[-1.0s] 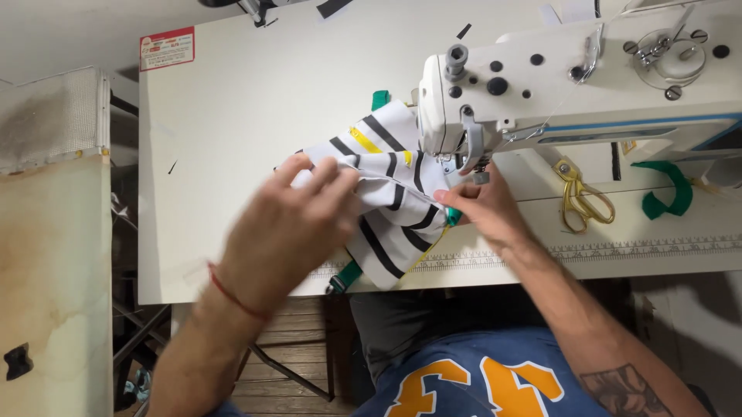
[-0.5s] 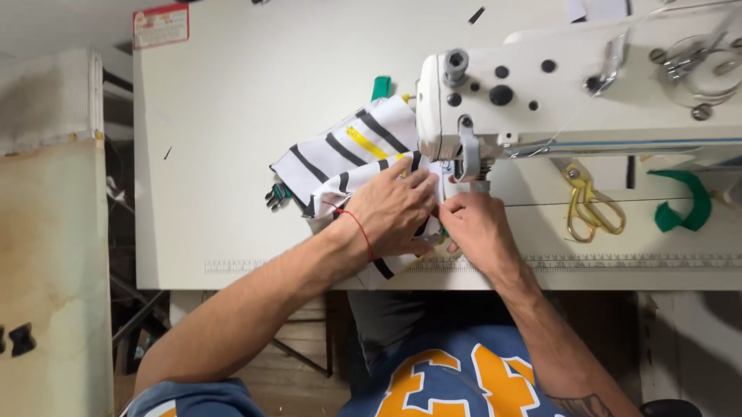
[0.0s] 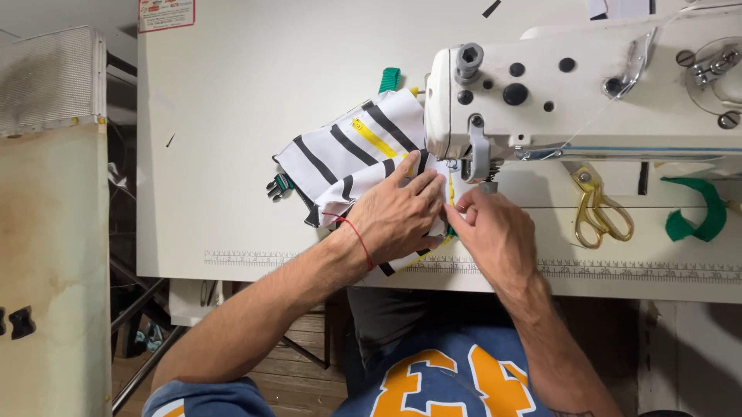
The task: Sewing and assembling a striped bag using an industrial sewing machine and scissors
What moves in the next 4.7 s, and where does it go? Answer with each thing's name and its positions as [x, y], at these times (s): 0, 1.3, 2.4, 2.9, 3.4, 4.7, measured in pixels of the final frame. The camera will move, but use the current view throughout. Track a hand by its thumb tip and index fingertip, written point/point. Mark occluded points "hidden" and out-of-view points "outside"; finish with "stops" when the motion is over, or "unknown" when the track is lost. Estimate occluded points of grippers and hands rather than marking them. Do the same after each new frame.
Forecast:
left hand: [437, 242]/[439, 197] [426, 230]/[433, 212] [416, 252]/[441, 199] [434, 230]/[440, 212] [430, 230]/[446, 217] [433, 238]/[444, 221]
right hand: [449, 208]/[463, 214] [436, 193]/[458, 213] [449, 205]/[458, 191] [447, 192]/[455, 203] [453, 205]/[459, 208] [468, 217]/[440, 190]

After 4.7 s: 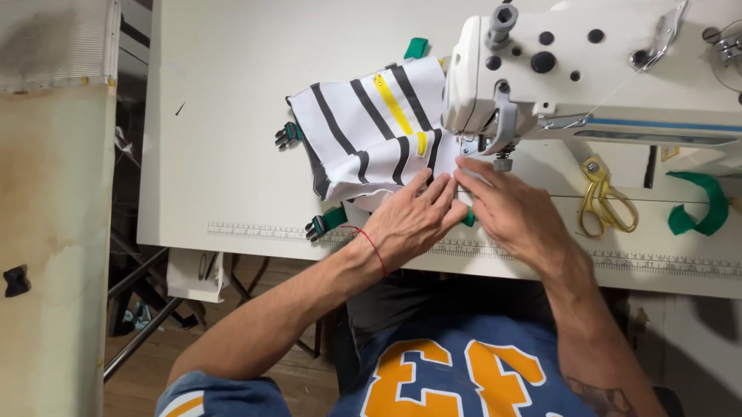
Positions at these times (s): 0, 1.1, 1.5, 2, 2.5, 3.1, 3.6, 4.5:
black and white striped bag: [373, 139] [370, 131] [370, 123] [370, 115] [370, 113] [371, 111] [371, 110] [367, 102]
left hand: [440, 220]/[452, 205] [446, 210]/[449, 197] [446, 202]/[454, 186] [448, 192]/[455, 177] [442, 189]/[456, 174] [436, 191]/[455, 171] [436, 187]/[457, 170] [440, 173]/[455, 160]
right hand: [477, 200]/[451, 172] [497, 197]/[455, 165] [495, 194]/[460, 161] [485, 201]/[466, 175] [473, 184]/[467, 172] [478, 190]/[464, 173] [477, 190]/[463, 169] [473, 180]/[468, 162]

